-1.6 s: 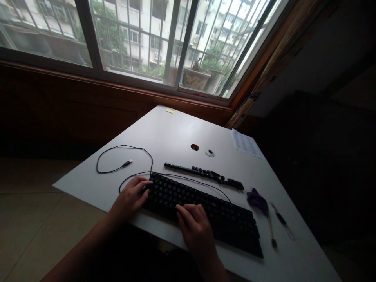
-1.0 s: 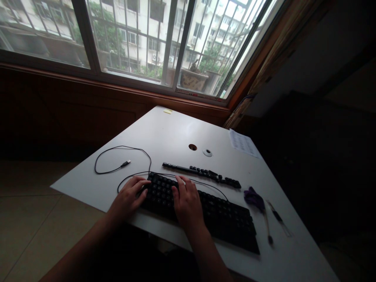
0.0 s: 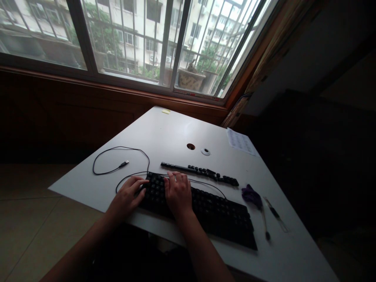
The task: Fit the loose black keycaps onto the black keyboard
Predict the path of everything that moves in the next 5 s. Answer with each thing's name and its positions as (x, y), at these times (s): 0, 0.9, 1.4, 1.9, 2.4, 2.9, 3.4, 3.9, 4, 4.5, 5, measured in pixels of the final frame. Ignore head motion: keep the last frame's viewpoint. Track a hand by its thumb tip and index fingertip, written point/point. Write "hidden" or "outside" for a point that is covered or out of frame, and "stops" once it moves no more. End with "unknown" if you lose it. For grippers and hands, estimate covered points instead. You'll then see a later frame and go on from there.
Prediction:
left hand: (144, 189)/(149, 183) (144, 189)/(149, 183) (144, 189)/(149, 183) (144, 189)/(149, 184) (144, 189)/(149, 184) (144, 189)/(149, 183) (144, 189)/(149, 184) (150, 182)/(156, 177) (159, 175)/(164, 172) (185, 168)/(190, 166) (184, 167)/(188, 165)
right hand: (166, 179)/(167, 173) (179, 201)/(181, 188) (177, 206)/(179, 192) (178, 210)/(175, 200) (179, 211)/(174, 205) (179, 212)/(174, 208) (179, 213)/(173, 207) (178, 213)/(173, 207) (179, 212)/(174, 204) (182, 212)/(176, 202) (182, 212)/(176, 201)

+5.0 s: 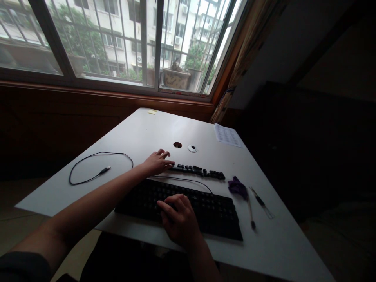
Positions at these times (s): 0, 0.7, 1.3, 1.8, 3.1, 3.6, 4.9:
black keycap: (175, 165) (167, 159) (164, 160) hidden hidden (162, 210) (162, 210)
left hand: (170, 167)/(174, 164) (164, 160)/(166, 158) (164, 162)/(164, 160) (157, 206)/(161, 203) (159, 208)/(162, 207) stops
right hand: (166, 213)/(158, 203) (166, 212)/(159, 202) (174, 205)/(167, 196) (183, 200)/(177, 192) (179, 205)/(172, 198) (169, 227)/(165, 214) (170, 228)/(167, 216)

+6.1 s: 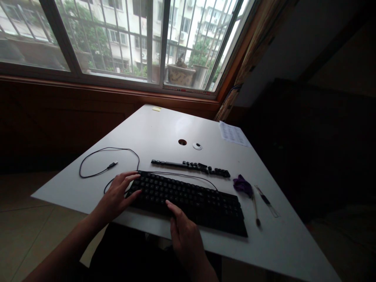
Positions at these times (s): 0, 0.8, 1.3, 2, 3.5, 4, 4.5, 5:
right hand: (175, 221)/(167, 204) (176, 221)/(168, 204) (175, 221)/(168, 205) (174, 221)/(168, 205) (178, 190)/(177, 179) (186, 169)/(184, 162) (185, 165)/(183, 159) (182, 157)/(183, 152)

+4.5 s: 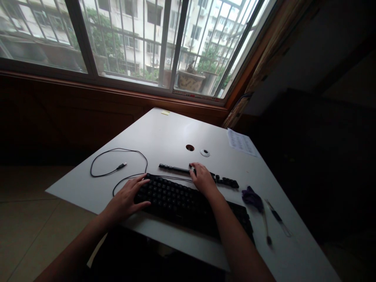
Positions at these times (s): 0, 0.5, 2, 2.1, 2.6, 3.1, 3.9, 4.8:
right hand: (192, 171)/(190, 165) (189, 163)/(190, 158) (185, 216)/(178, 214) (185, 216)/(178, 214) (184, 215)/(180, 212) (185, 215)/(179, 210) (187, 215)/(183, 216) (184, 215)/(179, 211)

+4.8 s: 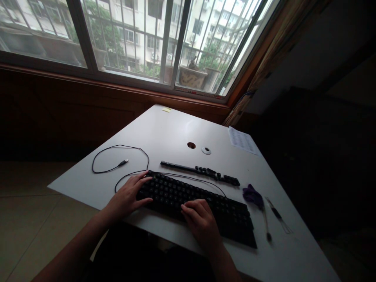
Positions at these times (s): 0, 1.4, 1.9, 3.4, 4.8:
left hand: (149, 197)/(152, 179) (150, 197)/(152, 179) (149, 197)/(152, 179) (149, 195)/(151, 178) (148, 172)/(151, 171)
right hand: (186, 212)/(181, 208) (187, 213)/(182, 209) (187, 213)/(183, 210) (187, 213)/(183, 211) (206, 172)/(202, 166)

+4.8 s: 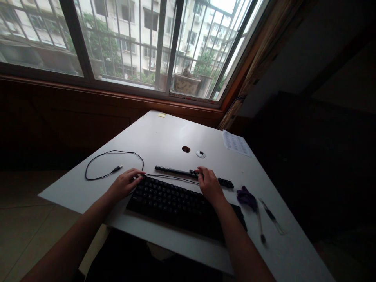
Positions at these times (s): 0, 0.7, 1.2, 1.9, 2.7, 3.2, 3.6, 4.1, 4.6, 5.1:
right hand: (200, 175)/(196, 170) (196, 173)/(191, 168) (194, 167)/(192, 165) (190, 172)/(190, 169) (184, 216)/(181, 214) (184, 216)/(180, 213) (184, 217)/(178, 215) (185, 218)/(179, 215) (188, 217)/(183, 213) (185, 218)/(180, 215)

